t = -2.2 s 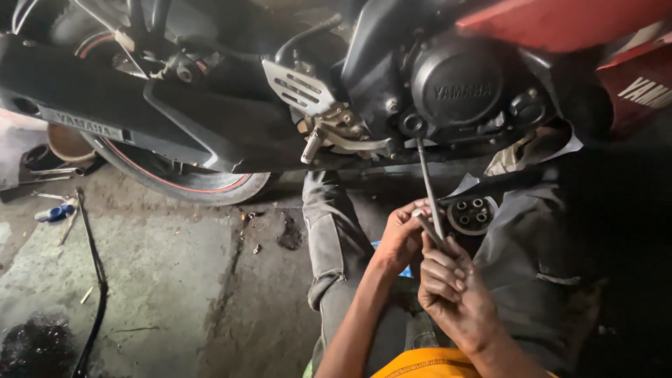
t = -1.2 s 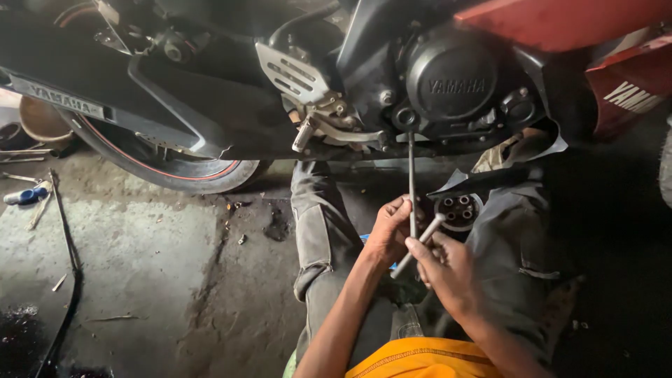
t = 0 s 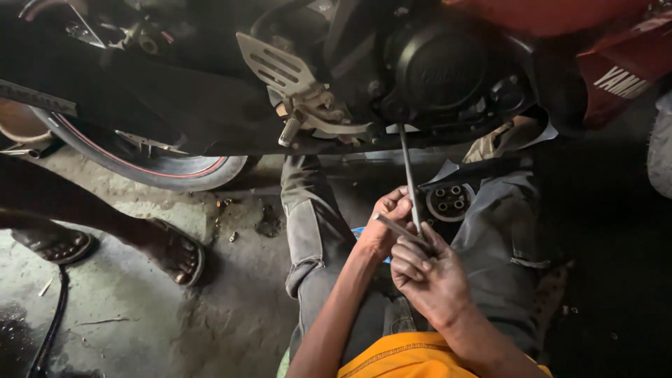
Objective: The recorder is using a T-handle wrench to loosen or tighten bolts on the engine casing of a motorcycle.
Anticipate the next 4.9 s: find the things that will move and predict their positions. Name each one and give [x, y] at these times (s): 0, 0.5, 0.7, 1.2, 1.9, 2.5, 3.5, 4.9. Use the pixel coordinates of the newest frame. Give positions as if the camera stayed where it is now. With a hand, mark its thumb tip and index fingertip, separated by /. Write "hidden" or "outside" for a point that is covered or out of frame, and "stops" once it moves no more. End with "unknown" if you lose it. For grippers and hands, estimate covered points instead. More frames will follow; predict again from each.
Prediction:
right hand: [425, 225]/[410, 232] [407, 273]/[431, 240] [391, 257]/[418, 243] [419, 229]/[415, 244] [401, 268]/[421, 246] [391, 229]/[403, 229] [409, 258]/[394, 226] [413, 262]/[411, 208]

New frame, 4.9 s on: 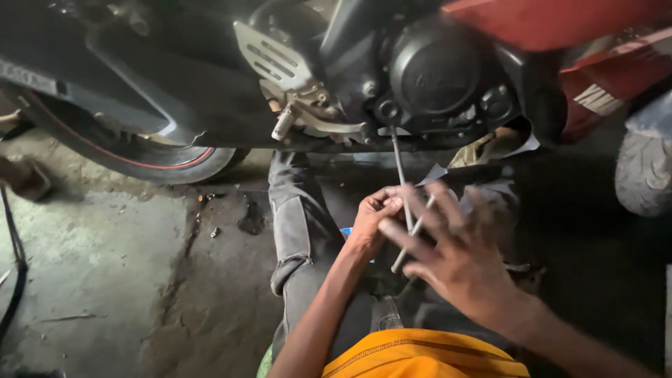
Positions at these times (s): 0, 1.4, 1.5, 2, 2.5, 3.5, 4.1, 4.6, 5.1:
metal T-handle wrench: [403, 188] [400, 188] [397, 191] [404, 186] [403, 190] [410, 174] [406, 181] [415, 182] [406, 202]
left hand: [402, 199]/[407, 192] [403, 199]/[412, 186] [402, 199]/[411, 187] [405, 203]/[415, 199] [385, 192]/[406, 186] [399, 203]/[404, 199] [402, 204]/[410, 203] [390, 194]/[416, 195] [388, 206]/[417, 215]
right hand: [406, 258]/[407, 204] [393, 232]/[439, 189] [403, 258]/[406, 213] [421, 251]/[424, 252] [401, 250]/[403, 248] [378, 256]/[364, 211] [421, 247]/[417, 234] [419, 249]/[415, 234] [416, 273]/[418, 263]

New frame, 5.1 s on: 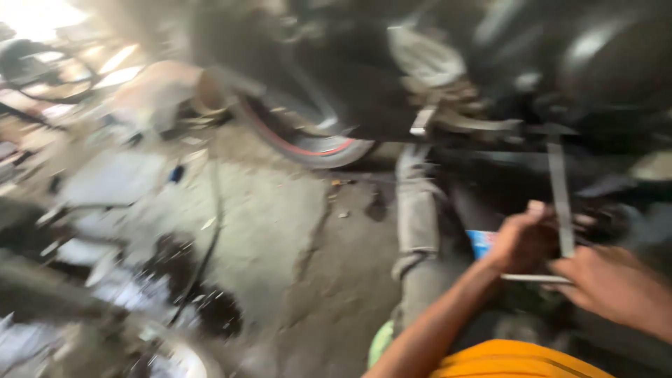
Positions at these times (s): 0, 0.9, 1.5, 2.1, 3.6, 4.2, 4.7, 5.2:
metal T-handle wrench: [562, 208] [565, 200] [563, 214] [560, 215] [559, 216] [554, 209] [549, 210] [534, 191]
left hand: [538, 209]/[575, 225] [544, 211]/[563, 198] [552, 223]/[562, 223] [551, 221]/[564, 217] [552, 220]/[565, 220] [471, 212]/[505, 202] [507, 175]/[530, 163] outside
right hand: [562, 292]/[566, 281] [533, 262]/[535, 269] [531, 292]/[546, 291] [531, 299]/[545, 292] [540, 278]/[554, 282] [533, 291]/[545, 276] [518, 280]/[521, 275] [526, 229]/[520, 231]

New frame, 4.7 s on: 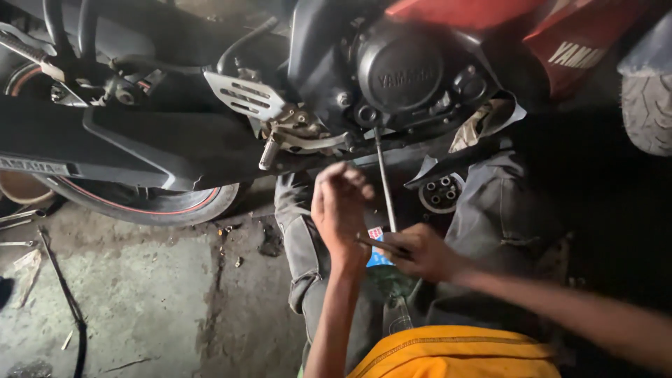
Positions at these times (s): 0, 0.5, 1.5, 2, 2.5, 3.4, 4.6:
metal T-handle wrench: [387, 196] [375, 184] [390, 206] [391, 197] [392, 196] [395, 193] hidden
left hand: [330, 181]/[346, 165] [462, 167]/[464, 151] [389, 195]/[397, 189] [391, 188]/[398, 181] [392, 189]/[400, 183] [367, 191]/[385, 185] [468, 183]/[466, 151]
right hand: [383, 263]/[385, 258] [379, 217]/[376, 220] [406, 276]/[400, 266] [411, 269]/[399, 255] [406, 271]/[400, 257] [405, 261]/[408, 247] unknown

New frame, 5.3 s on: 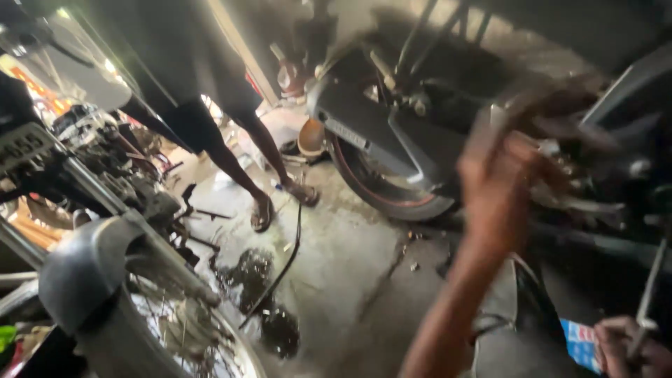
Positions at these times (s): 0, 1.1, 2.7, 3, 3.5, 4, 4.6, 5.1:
metal T-handle wrench: hidden outside [650, 291] [636, 299] [661, 312] [660, 317] [648, 313] [662, 327]
left hand: [539, 152]/[541, 136] [648, 325]/[638, 307] [614, 377]/[600, 361] [608, 369]/[583, 330] [608, 371]/[608, 364] outside/[627, 376] outside/[599, 360] outside/[613, 369]

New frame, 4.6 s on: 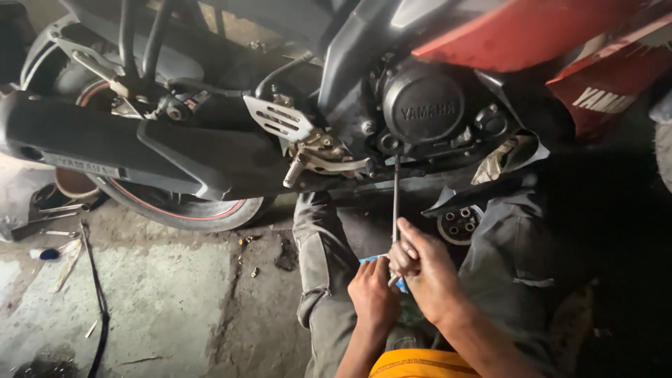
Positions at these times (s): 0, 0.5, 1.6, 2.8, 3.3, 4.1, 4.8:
metal T-handle wrench: [396, 217] [404, 223] [410, 222] [438, 219] [445, 218] stops
left hand: [393, 277]/[388, 265] [396, 283]/[394, 268] [415, 306]/[419, 276] [441, 257]/[453, 246] [451, 261]/[457, 242] [451, 271]/[454, 237] [450, 273]/[452, 236]
right hand: [406, 222]/[419, 253] [455, 238]/[460, 272] [409, 269]/[405, 253] [448, 276]/[441, 277] [455, 265]/[448, 268] [457, 264]/[453, 269] [457, 261]/[455, 266]

